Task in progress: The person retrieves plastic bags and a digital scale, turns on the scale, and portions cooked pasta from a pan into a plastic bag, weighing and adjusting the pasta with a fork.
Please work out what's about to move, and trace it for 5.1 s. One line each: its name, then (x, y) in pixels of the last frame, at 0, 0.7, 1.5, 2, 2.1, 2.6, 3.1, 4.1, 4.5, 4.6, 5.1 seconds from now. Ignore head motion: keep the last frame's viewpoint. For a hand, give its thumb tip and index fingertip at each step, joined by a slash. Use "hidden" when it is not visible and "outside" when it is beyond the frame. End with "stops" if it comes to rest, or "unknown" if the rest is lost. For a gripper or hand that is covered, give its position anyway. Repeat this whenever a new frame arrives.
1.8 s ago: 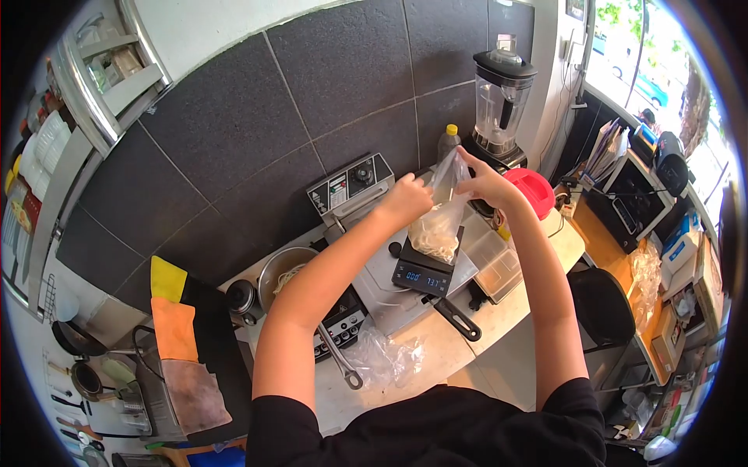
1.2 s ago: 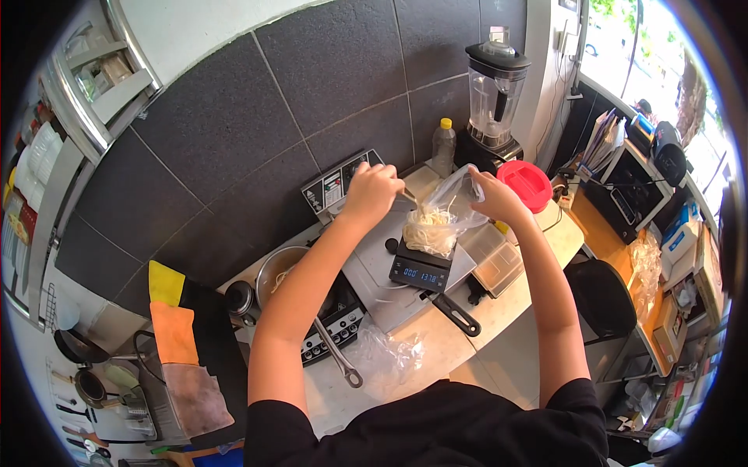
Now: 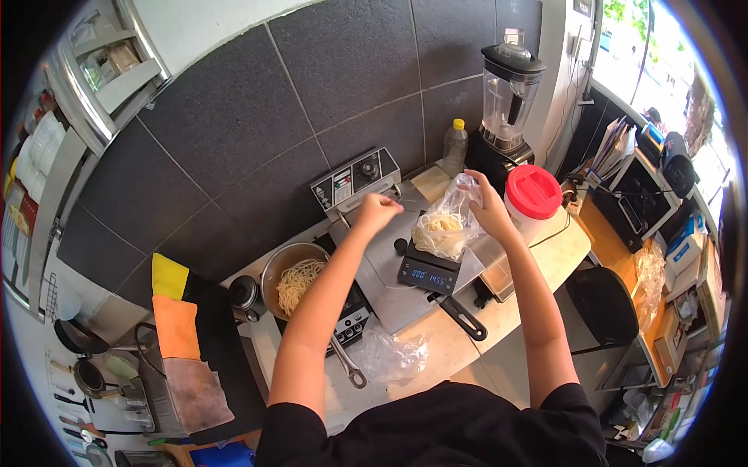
wooden fork: (409, 211) (400, 209) (406, 211) (416, 203) (416, 198) (428, 219) (397, 214) (410, 227) (407, 229) (407, 228) (395, 213)
left hand: (401, 210)/(395, 209) (388, 212)/(381, 211) (399, 219)/(397, 215) (411, 205)/(404, 203) (409, 206)/(403, 203) (412, 220)/(415, 221) (385, 220)/(390, 217) (401, 229)/(404, 229) (383, 233)/(391, 234) (382, 231)/(389, 233) (373, 210)/(381, 211)
right hand: (474, 203)/(468, 173) (477, 204)/(499, 170) (495, 216)/(500, 191) (482, 230)/(483, 209) (482, 234)/(482, 212) (476, 230)/(474, 216) (465, 221)/(457, 197) (464, 223)/(460, 208) (478, 205)/(476, 193) (488, 199)/(485, 187) (497, 213)/(492, 199)

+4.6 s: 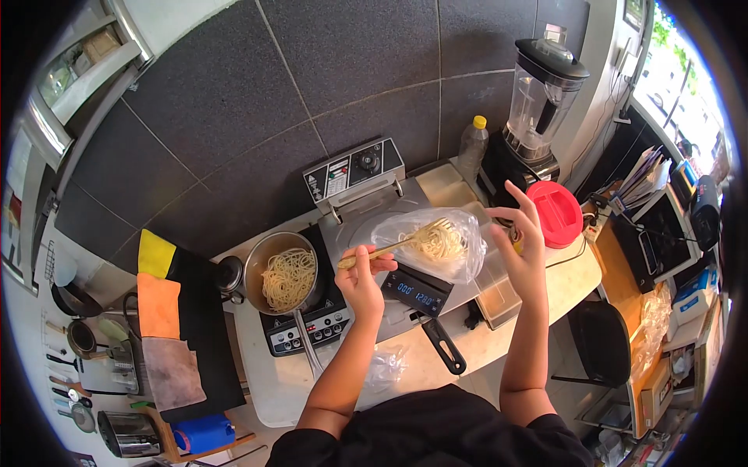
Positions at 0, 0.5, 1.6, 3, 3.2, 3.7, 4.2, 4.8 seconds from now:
wooden fork: (392, 246) (374, 231) (355, 230) (181, 262) (211, 271) (239, 291) (252, 275) (365, 264)
large forkful of pasta: (441, 235) (436, 232) (424, 239) (214, 270) (239, 277) hidden hidden hidden
left hand: (360, 247)/(371, 248) (347, 226)/(358, 226) (323, 224)/(338, 223) (155, 265)/(164, 263) (199, 270)/(209, 270) (236, 288)/(238, 284) (241, 274)/(250, 274) (342, 266)/(355, 262)
right hand: (492, 230)/(492, 215) (500, 248)/(499, 230) (480, 261)/(478, 243) (301, 299)/(297, 286) (295, 306)/(293, 295) (298, 311)/(299, 301) (363, 307)/(363, 292) (474, 271)/(480, 257)

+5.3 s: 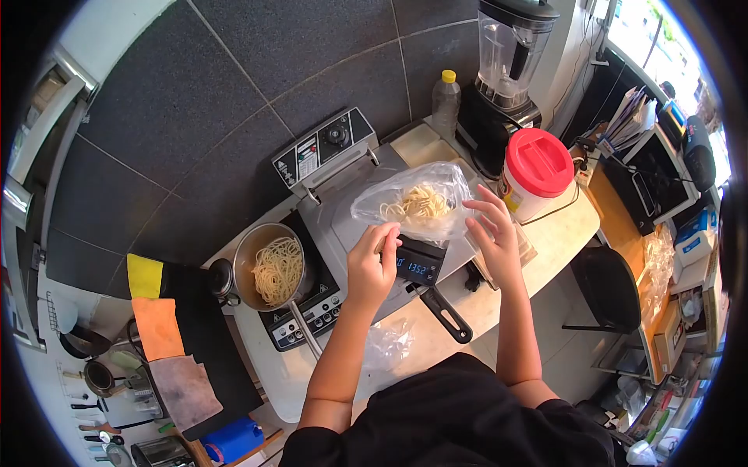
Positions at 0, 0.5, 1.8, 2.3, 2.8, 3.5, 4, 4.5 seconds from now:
wooden fork: (392, 228) (385, 222) (378, 224) (380, 220) (363, 214) (355, 217) (328, 209) (188, 234)
few strands of pasta: hidden hidden hidden hidden (408, 201) (402, 201) (389, 198) (235, 229)
left hand: (393, 232)/(396, 227) (384, 224)/(388, 220) (370, 220)/(375, 218) (356, 218)/(366, 218) (335, 215)/(345, 214) (326, 219)/(337, 216) (292, 214)/(306, 210) (153, 256)/(166, 247)
right hand: (469, 221)/(467, 206) (471, 218)/(468, 203) (471, 220)/(466, 206) (471, 218)/(467, 203) (471, 219)/(467, 204) (472, 223)/(467, 206) (461, 223)/(458, 206) (376, 259)/(371, 239)

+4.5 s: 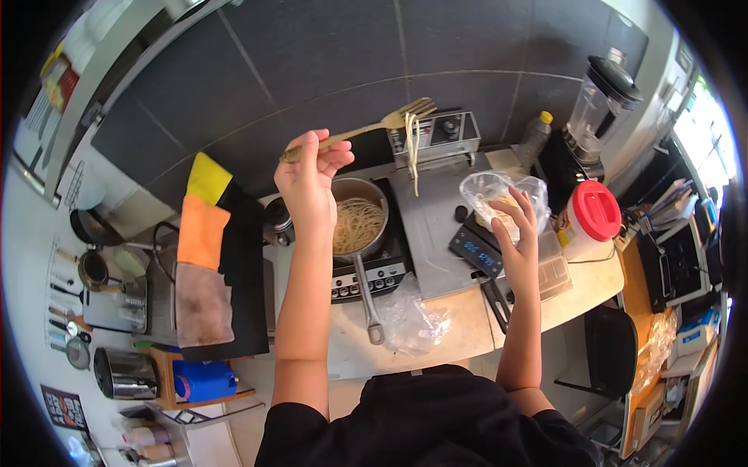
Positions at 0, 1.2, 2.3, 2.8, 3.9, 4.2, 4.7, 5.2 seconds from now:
wooden fork: (360, 131) (306, 229) (449, 201) (477, 206) (442, 210) (343, 237) (329, 248) (326, 235)
left hand: (310, 133)/(324, 133) (302, 232)/(305, 225) (429, 208)/(438, 202) (463, 208)/(467, 206) (423, 217)/(428, 211) (316, 253)/(328, 246) (332, 250)/(330, 250) (330, 267)/(326, 240)
right hand: (495, 221)/(494, 205) (379, 245)/(379, 228) (535, 256)/(536, 244) (541, 239)/(542, 229) (522, 215)/(522, 204) (476, 220)/(473, 208) (416, 241)/(412, 228) (444, 259)/(445, 245)

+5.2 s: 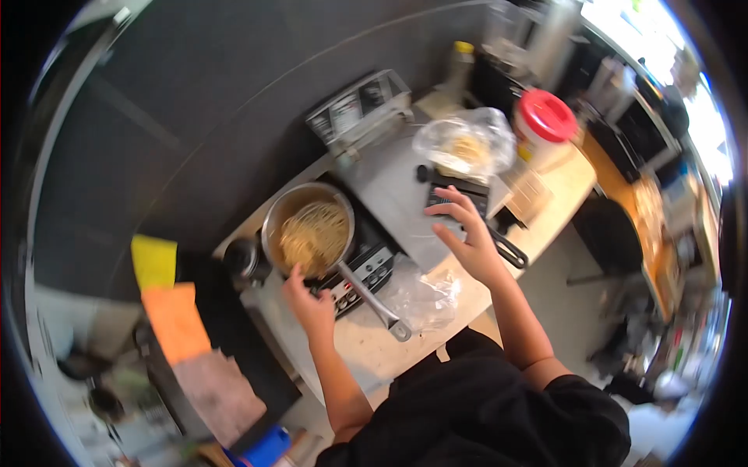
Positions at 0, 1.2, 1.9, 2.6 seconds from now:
left hand: (320, 289)/(301, 265) (674, 257)/(681, 248) (564, 358)/(556, 373) (648, 282)/(634, 288)
right hand: (437, 229)/(431, 214) (690, 301)/(689, 294) (661, 255)/(656, 249) (663, 296)/(657, 289)

